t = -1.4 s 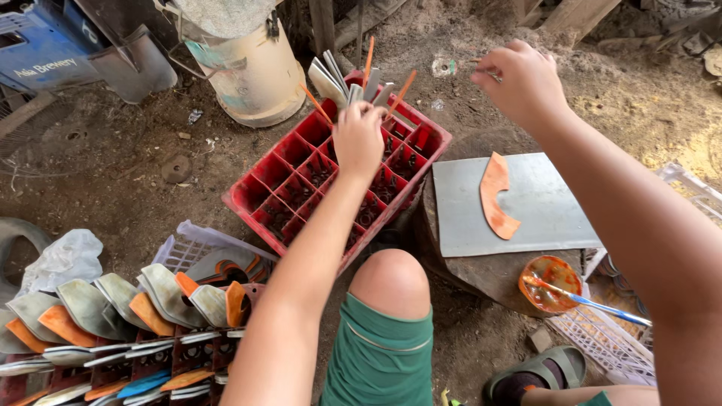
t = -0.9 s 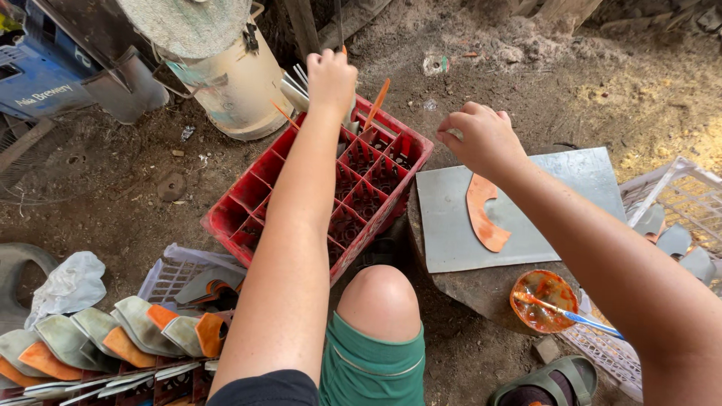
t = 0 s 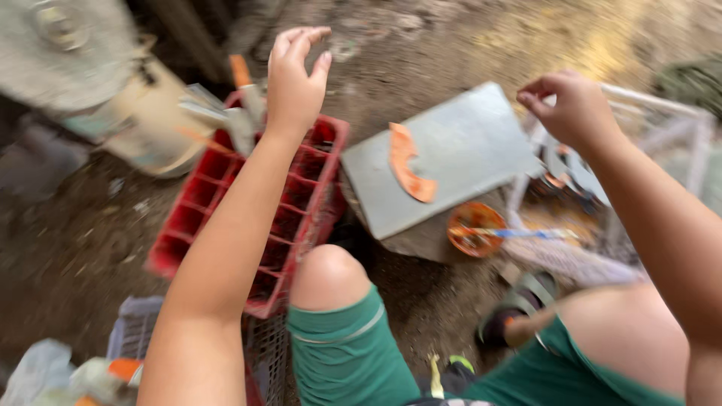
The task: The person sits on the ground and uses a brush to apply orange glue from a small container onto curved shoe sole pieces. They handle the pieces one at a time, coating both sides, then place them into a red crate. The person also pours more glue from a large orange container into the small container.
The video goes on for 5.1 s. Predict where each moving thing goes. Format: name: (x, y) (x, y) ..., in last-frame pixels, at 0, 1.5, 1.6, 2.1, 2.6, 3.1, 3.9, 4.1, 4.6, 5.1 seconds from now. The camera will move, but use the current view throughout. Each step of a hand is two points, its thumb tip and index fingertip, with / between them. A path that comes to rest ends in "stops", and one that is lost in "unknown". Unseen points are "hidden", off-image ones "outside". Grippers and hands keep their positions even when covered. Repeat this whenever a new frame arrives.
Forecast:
orange contact cement can: hidden hidden outside (616, 201) (546, 184) (537, 186) (566, 169) (568, 170) (513, 176) (466, 150)
left hand: (325, 57)/(322, 34) (436, 177)/(436, 160) (449, 206)/(450, 189) (572, 306)/(574, 258) (550, 256)/(568, 246) (567, 272)/(590, 261) (582, 200)/(539, 92) (588, 194)/(550, 105) (500, 147)/(446, 68) (438, 95)/(391, 18)

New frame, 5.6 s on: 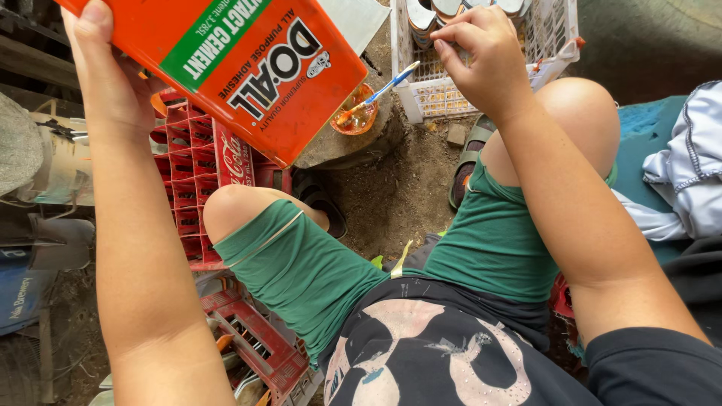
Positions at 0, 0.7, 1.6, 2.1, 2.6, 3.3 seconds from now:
orange contact cement can: (231, 62) (250, 57) (271, 62) (262, 56) (311, 45) (378, 25)
left hand: (96, 24)/outside (176, 80)/outside (112, 91)/(133, 30) (112, 86)/(105, 25) (118, 136)/(104, 93) (169, 157)/(172, 120)
right hand: (444, 47)/(441, 43) (372, 84)/outside (343, 112)/outside (338, 112)/outside (355, 87)/outside outside

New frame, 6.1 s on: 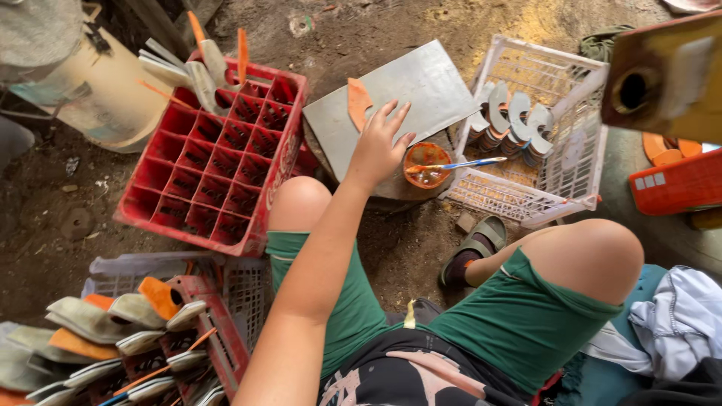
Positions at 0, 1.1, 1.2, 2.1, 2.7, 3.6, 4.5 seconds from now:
orange contact cement can: (668, 77) (498, 77) (494, 78) (489, 96) (494, 100) (497, 110) (470, 112)
left hand: (413, 136)/(408, 104) (422, 83)/(436, 75) (423, 84)/(436, 74) (417, 91)/(429, 75) (414, 93)/(423, 73) (414, 92)/(423, 72) (393, 82)/(407, 60)
right hand: (643, 123)/(659, 42) (469, 157)/(388, 169) (461, 165)/(380, 176) (448, 182)/(385, 189) (452, 187)/(391, 191) (451, 194)/(389, 194) (479, 194)/(409, 213)

